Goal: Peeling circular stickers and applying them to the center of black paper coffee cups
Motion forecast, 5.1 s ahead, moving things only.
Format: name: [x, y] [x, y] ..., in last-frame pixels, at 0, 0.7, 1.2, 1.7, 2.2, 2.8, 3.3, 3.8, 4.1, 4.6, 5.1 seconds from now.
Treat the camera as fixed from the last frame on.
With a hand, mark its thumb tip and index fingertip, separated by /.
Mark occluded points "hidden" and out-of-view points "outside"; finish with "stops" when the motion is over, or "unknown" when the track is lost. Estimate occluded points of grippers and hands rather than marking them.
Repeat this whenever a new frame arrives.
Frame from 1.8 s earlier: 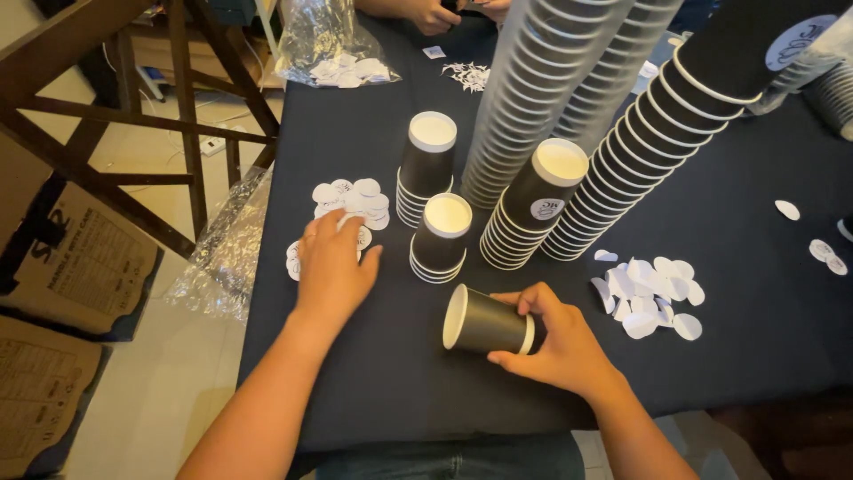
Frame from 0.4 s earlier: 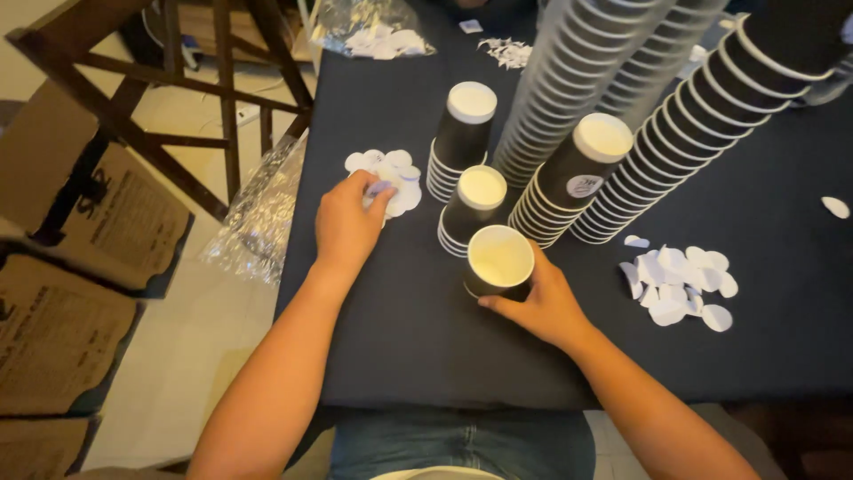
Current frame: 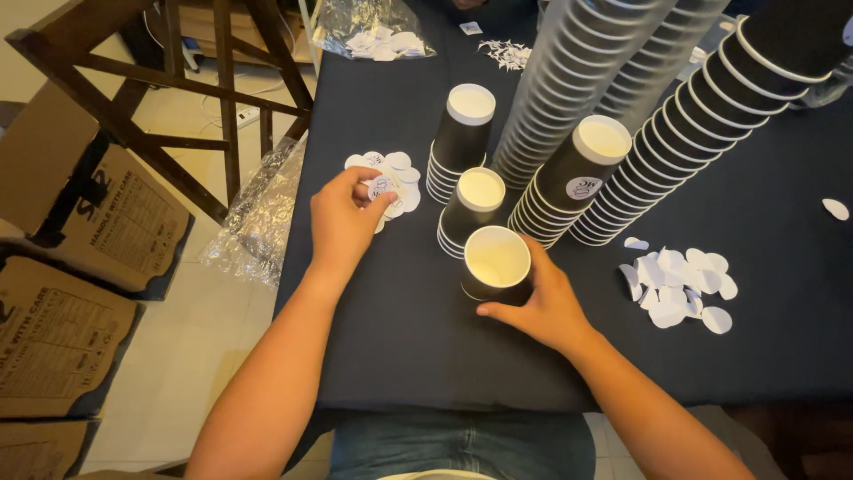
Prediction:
round white logo sticker: [380, 188] [497, 204] [496, 197] [496, 201] [498, 206] stops
left hand: [391, 198]/[377, 179] [503, 216]/[501, 195] [485, 217]/[491, 201] [490, 222]/[492, 210] [488, 225]/[492, 216] stops
right hand: [484, 311]/[512, 237] [497, 202]/[511, 186] [491, 213]/[497, 207] [493, 217]/[498, 217] [497, 221]/[498, 221] stops

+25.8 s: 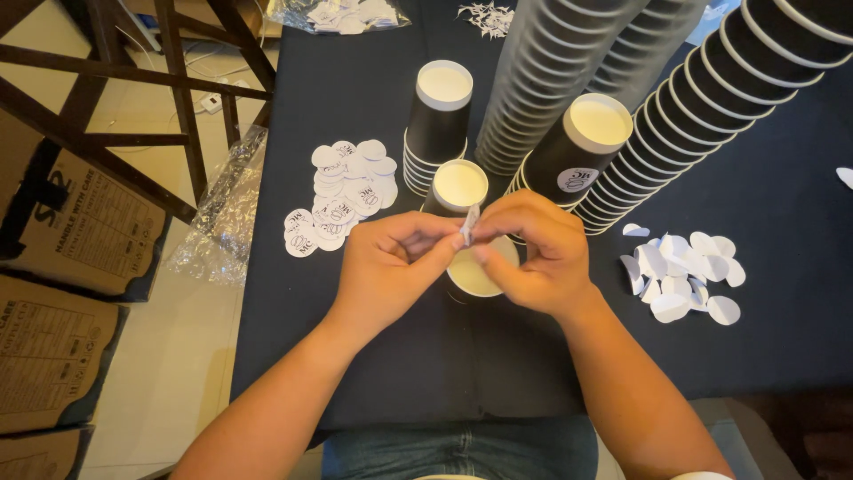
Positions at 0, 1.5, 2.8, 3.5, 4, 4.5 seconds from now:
left hand: [460, 241]/[466, 229] [463, 235]/[459, 210] [460, 235]/[455, 214] [461, 239]/[457, 226] [454, 243]/[456, 242] [448, 234]/[461, 229]
right hand: [468, 244]/[475, 235] [470, 247]/[505, 162] [476, 225]/[508, 163] [470, 234]/[505, 182] [468, 239]/[501, 185] [495, 222]/[490, 184]

